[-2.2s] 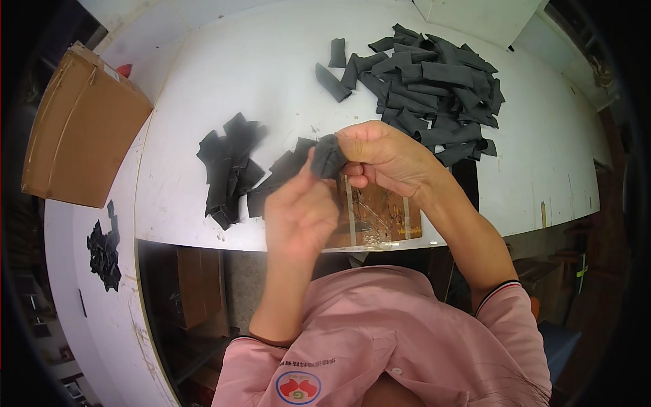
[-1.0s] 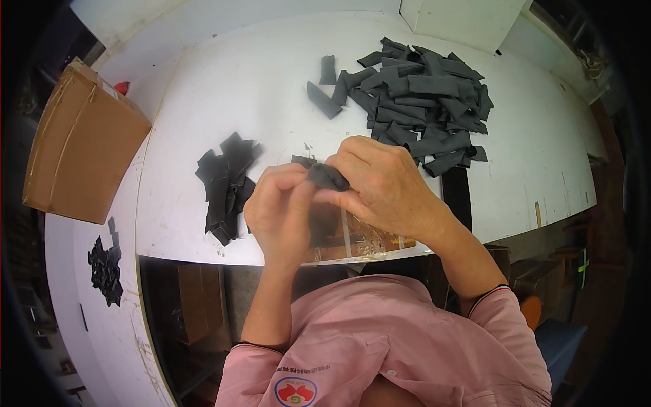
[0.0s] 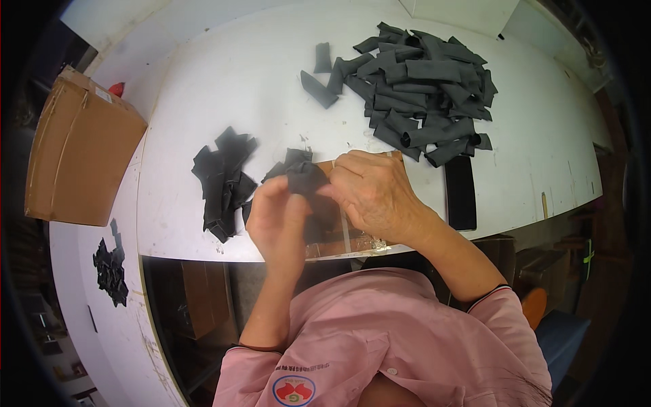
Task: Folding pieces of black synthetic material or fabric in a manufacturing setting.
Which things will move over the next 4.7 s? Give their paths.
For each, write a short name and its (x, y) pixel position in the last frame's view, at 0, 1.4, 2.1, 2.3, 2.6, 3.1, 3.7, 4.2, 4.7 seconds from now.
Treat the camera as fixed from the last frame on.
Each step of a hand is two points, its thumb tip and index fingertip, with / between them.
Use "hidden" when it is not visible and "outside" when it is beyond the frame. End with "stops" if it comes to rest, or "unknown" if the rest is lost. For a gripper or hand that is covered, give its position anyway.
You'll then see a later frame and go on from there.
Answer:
black fabric sleeve piece: (307, 180) (314, 186) (310, 183) (303, 181) (310, 180) (302, 185) (316, 170) (321, 178) (290, 190)
left hand: (296, 193)/(292, 183) (306, 199)/(305, 199) (306, 199)/(305, 203) (302, 198)/(297, 200) (310, 199)/(304, 194) (296, 196)/(298, 188) (333, 178)/(331, 166) (332, 186)/(331, 182) (247, 186)/(254, 182)
right hand: (327, 193)/(345, 192) (324, 203)/(338, 195) (323, 201)/(338, 198) (321, 200)/(337, 197) (322, 200)/(338, 196) (320, 197)/(334, 190) (324, 194)/(325, 180) (325, 201)/(331, 191) (316, 205)/(335, 199)

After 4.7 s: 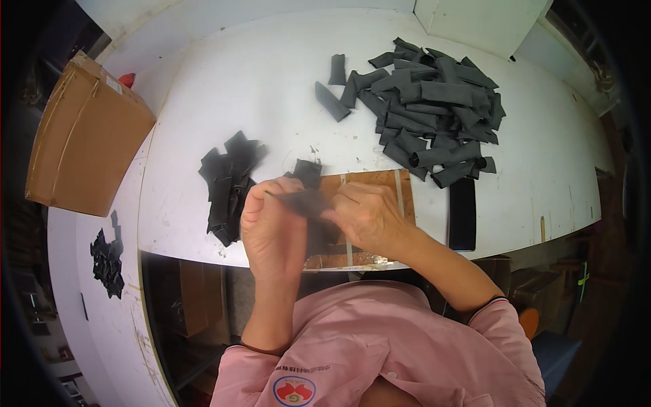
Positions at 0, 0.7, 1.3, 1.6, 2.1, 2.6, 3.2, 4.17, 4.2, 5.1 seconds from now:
black fabric sleeve piece: hidden hidden (289, 232) (317, 235) (290, 239) (290, 247) (325, 261) (329, 248) (330, 241) (322, 253)
left hand: (263, 196)/(270, 193) (282, 194)/(270, 181) (266, 219)/(269, 215) (298, 245)/(306, 240) (265, 235)/(269, 230) (270, 253)/(272, 255) (299, 263)/(298, 256) (317, 264)/(318, 260) (315, 263)/(315, 259) (320, 263)/(315, 249)
right hand: (325, 218)/(344, 213) (413, 117)/(398, 139) (345, 253)/(353, 253) (316, 251)/(331, 247) (299, 235)/(311, 232) (286, 265)/(289, 249) (344, 267)/(337, 258) (344, 277)/(351, 262) (340, 285)/(348, 262) (333, 259)/(332, 259)

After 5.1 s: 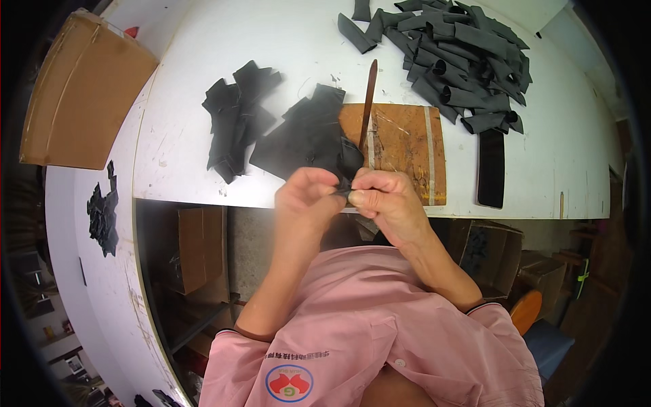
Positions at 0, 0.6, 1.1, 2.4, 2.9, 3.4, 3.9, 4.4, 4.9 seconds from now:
black fabric sleeve piece: (345, 185) (371, 222) (365, 136) (363, 109) (375, 104) (331, 104) (373, 43) (468, 79) (468, 79)
left hand: (342, 197)/(337, 180) (366, 248)/(375, 189) (355, 136)/(334, 124) (343, 101)/(344, 78) (388, 109)/(381, 98) (296, 80)/(311, 67) (302, 89)/(307, 84) (318, 142)/(303, 136) (316, 142)/(306, 139)
right hand: (358, 193)/(357, 194) (384, 195)/(374, 195) (386, 124)/(398, 140) (377, 107)/(380, 109) (364, 135)/(377, 124) (353, 132)/(382, 131) (388, 62)/(397, 111) (427, 134)/(408, 157) (371, 176)/(366, 196)

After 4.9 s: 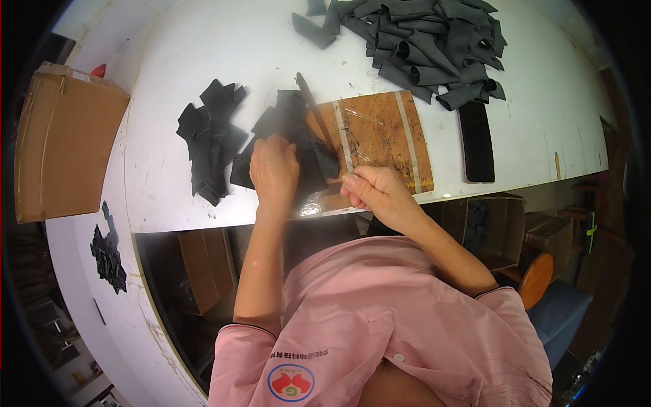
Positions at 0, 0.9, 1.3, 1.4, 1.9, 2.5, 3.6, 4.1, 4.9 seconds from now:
black fabric sleeve piece: (300, 168) (300, 181) (344, 234) (350, 235) (357, 234) (341, 160) (331, 255) (317, 237) (330, 204)
left hand: (291, 149)/(281, 147) (291, 190)/(287, 187) (317, 236)/(317, 226) (316, 225)/(318, 215) (328, 228)/(331, 221) (319, 202)/(315, 199) (313, 276)/(320, 219) (302, 264)/(279, 235) (324, 205)/(315, 188)
right hand: (347, 176)/(348, 195) (346, 200)/(353, 192) (348, 231)/(352, 216) (353, 226)/(357, 217) (354, 223)/(359, 216) (339, 197)/(336, 188) (335, 264)/(350, 248) (326, 255)/(342, 246) (336, 192)/(347, 188)

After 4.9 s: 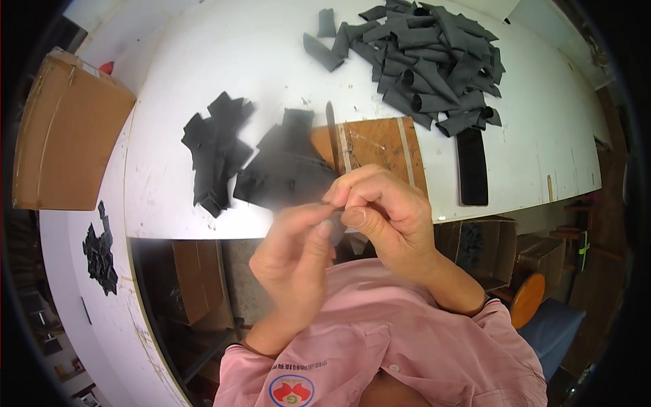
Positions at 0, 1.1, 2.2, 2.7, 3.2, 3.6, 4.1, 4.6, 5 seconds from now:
black fabric sleeve piece: (336, 224) (316, 153) (341, 132) (345, 132) (339, 139) (312, 150) (315, 160) hidden hidden
left hand: (330, 224)/(322, 208) (293, 159)/(317, 129) (360, 136)/(358, 133) (334, 123)/(328, 107) (307, 120)/(315, 112) (268, 115)/(272, 99) (285, 118)/(290, 119) (311, 174)/(313, 157) (288, 164)/(286, 161)
right hand: (342, 213)/(353, 209) (322, 130)/(328, 152) (329, 163)/(337, 157) (332, 158)/(336, 147) (328, 165)/(343, 152) (329, 168)/(351, 151) (331, 169)/(353, 162) (411, 99)/(393, 120) (367, 184)/(364, 191)

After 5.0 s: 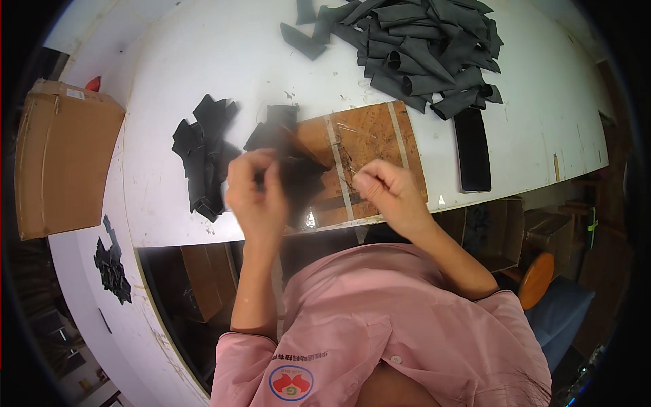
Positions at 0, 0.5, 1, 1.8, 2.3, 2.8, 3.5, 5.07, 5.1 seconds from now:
black fabric sleeve piece: (295, 181) (330, 198) (358, 217) (360, 242) (344, 204) (334, 181) (330, 189) (333, 141) (322, 142)
left hand: (273, 165)/(271, 164) (316, 208)/(314, 207) (292, 187)/(322, 190) (330, 233)/(333, 227) (318, 219)/(320, 212) (324, 207)/(319, 202) (318, 204)/(314, 192) (288, 147)/(281, 102) (294, 146)/(284, 109)
right hand: (357, 179)/(356, 185) (338, 210)/(347, 189) (364, 204)/(368, 204) (356, 231)/(362, 224) (350, 202)/(362, 187) (344, 205)/(341, 194) (339, 198)/(340, 206) (298, 111)/(315, 138) (297, 117)/(313, 142)

